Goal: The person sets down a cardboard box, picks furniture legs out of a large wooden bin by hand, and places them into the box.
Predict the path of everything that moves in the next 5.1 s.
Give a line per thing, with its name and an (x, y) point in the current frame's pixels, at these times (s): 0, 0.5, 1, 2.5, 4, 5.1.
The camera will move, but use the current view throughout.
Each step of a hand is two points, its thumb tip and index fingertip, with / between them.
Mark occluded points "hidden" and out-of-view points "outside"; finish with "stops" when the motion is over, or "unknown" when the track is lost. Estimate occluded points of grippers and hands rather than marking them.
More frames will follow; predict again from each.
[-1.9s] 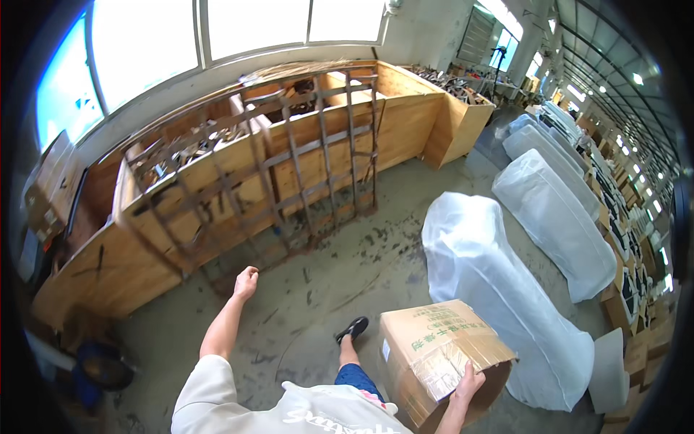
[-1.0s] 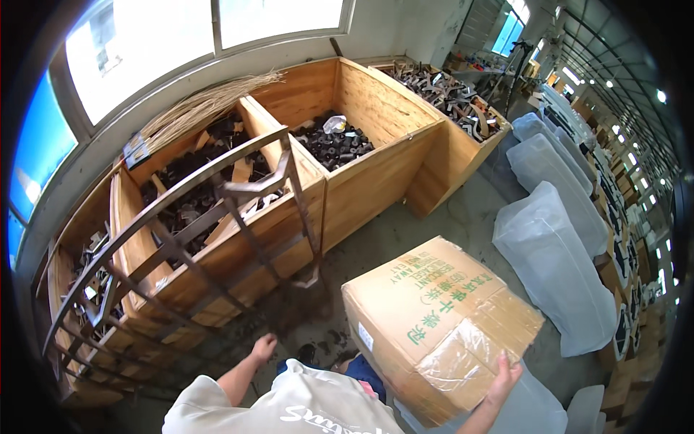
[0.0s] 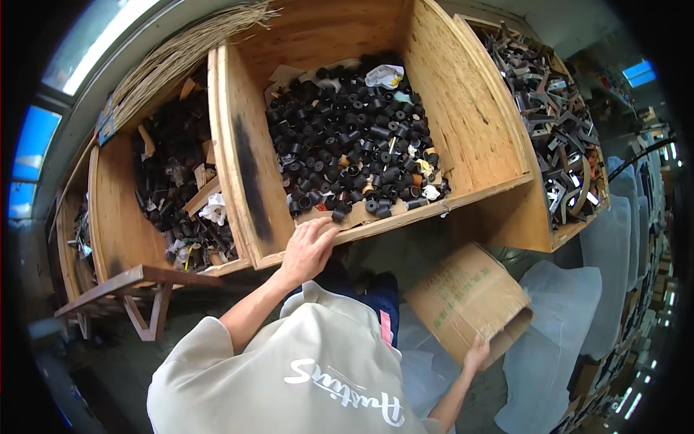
brown cardboard box: (468, 304) (435, 285) (448, 278) stops
left hand: (329, 246)/(335, 230) (316, 244)/(317, 237) (346, 225)/(341, 222) (358, 214)/(349, 215) (358, 203)/(354, 207) (455, 235)/(467, 219)
right hand: (478, 336)/(482, 331) (396, 281)/(397, 281) (511, 194)/(509, 189) (374, 207)/(382, 197) (358, 200)/(357, 200) (479, 295)/(492, 300)

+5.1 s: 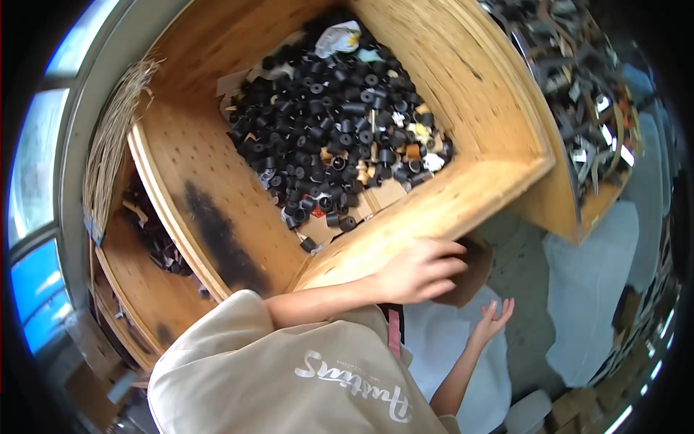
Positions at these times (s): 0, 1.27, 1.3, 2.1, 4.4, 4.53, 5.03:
bunch of black furniture legs: hidden (397, 177) (394, 180) (362, 197) hidden hidden hidden
left hand: (447, 283)/(461, 264) (348, 157)/(338, 149) (350, 158)/(339, 150) (353, 182)/(350, 176) (313, 158)/(294, 143) (308, 143)/(286, 121) (302, 133)/(290, 126)
right hand: (495, 301)/(512, 299) (401, 163)/(403, 162) (403, 163)/(404, 165) (381, 184)/(365, 196) (341, 125)/(354, 122) (320, 130)/(340, 113) (316, 137)/(338, 121)

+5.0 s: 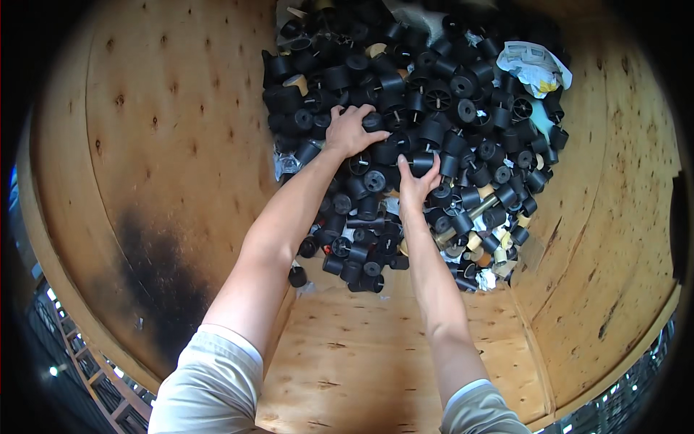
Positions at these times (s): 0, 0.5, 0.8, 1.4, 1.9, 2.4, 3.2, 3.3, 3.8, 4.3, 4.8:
bunch of black furniture legs: (393, 148) (387, 152) (366, 166) (364, 175) (364, 246) outside hidden hidden hidden hidden hidden
bunch of black furniture legs: hidden hidden hidden hidden hidden hidden hidden hidden (370, 218) (366, 243) (364, 258)
left hand: (383, 140)/(371, 111) (368, 147)/(351, 136) (356, 147)/(356, 150) (366, 149)/(365, 145) (361, 220)/(363, 202) outside (416, 380)/(433, 365) (353, 321)/(354, 296) (360, 211)/(340, 184) (361, 240)/(355, 216) (364, 264)/(362, 241)
right hand: (398, 159)/(438, 156) (404, 159)/(434, 157) (387, 173)/(413, 159) (378, 159)/(378, 153) (377, 218)/(383, 203) outside outside outside (383, 227)/(416, 212) (380, 244)/(396, 233) (377, 240)/(387, 231)

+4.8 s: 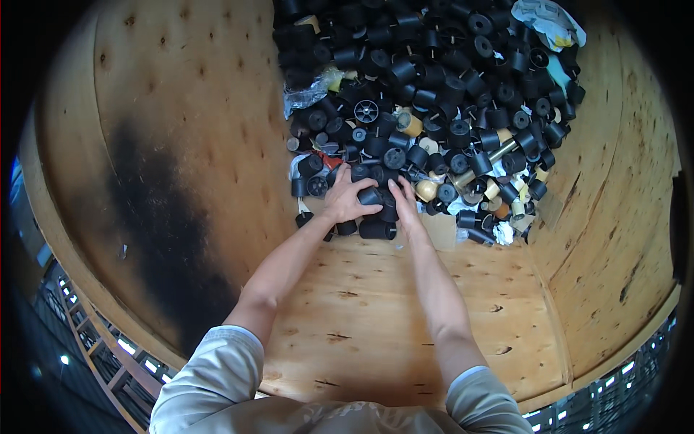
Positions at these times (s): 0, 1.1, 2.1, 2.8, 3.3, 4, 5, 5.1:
bunch of black furniture legs: (376, 201) (369, 193) (452, 430) hidden hidden hidden hidden hidden
bunch of black furniture legs: hidden hidden hidden hidden (364, 220) (360, 221) (417, 225) (415, 223)
bunch of black furniture legs: hidden hidden hidden hidden (323, 185) (327, 190) (346, 197) (346, 201)
left hand: (376, 206)/(373, 182) (362, 174)/(365, 170) outside/(477, 423) (347, 258)/(344, 224) (328, 218)/(344, 196) (334, 218)/(344, 202) (369, 205)/(361, 177) (369, 209)/(363, 183)
right hand: (390, 181)/(399, 175) (383, 176)/(387, 172) (461, 430)/(473, 418) (460, 355)/(488, 328) (367, 240)/(350, 215) (363, 233)/(343, 221) (408, 232)/(419, 209) (405, 231)/(416, 208)

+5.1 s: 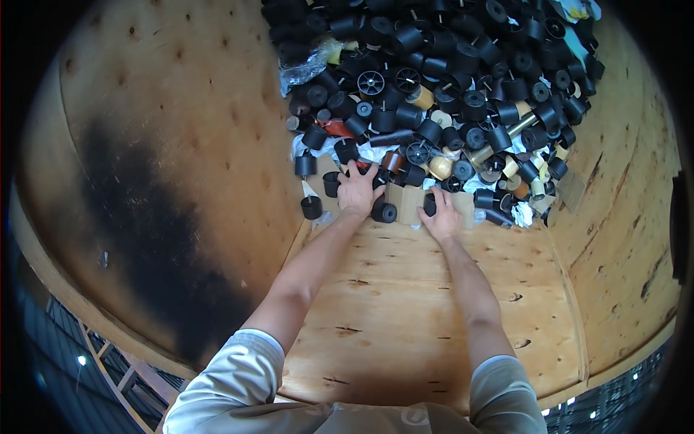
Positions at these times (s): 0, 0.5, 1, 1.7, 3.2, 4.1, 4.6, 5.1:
bunch of black furniture legs: (430, 204) (373, 220) (357, 222) (417, 249) hidden hidden hidden hidden
bunch of black furniture legs: (356, 181) (346, 166) (352, 167) (319, 219) hidden hidden hidden hidden
left hand: (381, 189)/(373, 161) (366, 171)/(354, 156) (371, 162)/(357, 157) (322, 199)/(334, 193) (397, 278)/(392, 252) (307, 205)/(322, 184) (317, 203)/(320, 198) (392, 138)/(381, 115)
right hand: (420, 213)/(431, 188) (361, 228)/(362, 189) (344, 229)/(346, 197) (404, 258)/(387, 215) (527, 426)/(551, 420) (432, 178)/(456, 162) (385, 208)/(387, 180) (435, 138)/(457, 131)

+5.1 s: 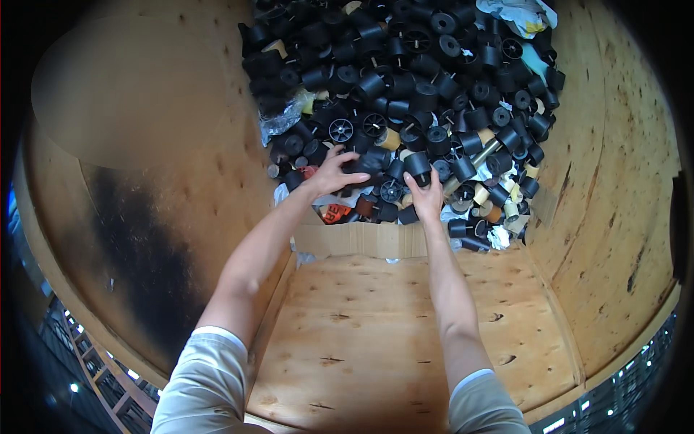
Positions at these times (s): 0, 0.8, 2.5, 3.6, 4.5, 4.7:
bunch of black furniture legs: hidden hidden hidden (396, 98) (397, 106) (398, 113)
left hand: (368, 181)/(359, 159) (385, 137)/(381, 142) outside (370, 121)/(384, 92) (399, 77)/(391, 80) (399, 78)/(392, 81)
right hand: (408, 177)/(430, 169) (418, 153)/(410, 155) (464, 430)/(477, 425) (401, 118)/(411, 90) (427, 89)/(411, 96) (425, 93)/(403, 101)

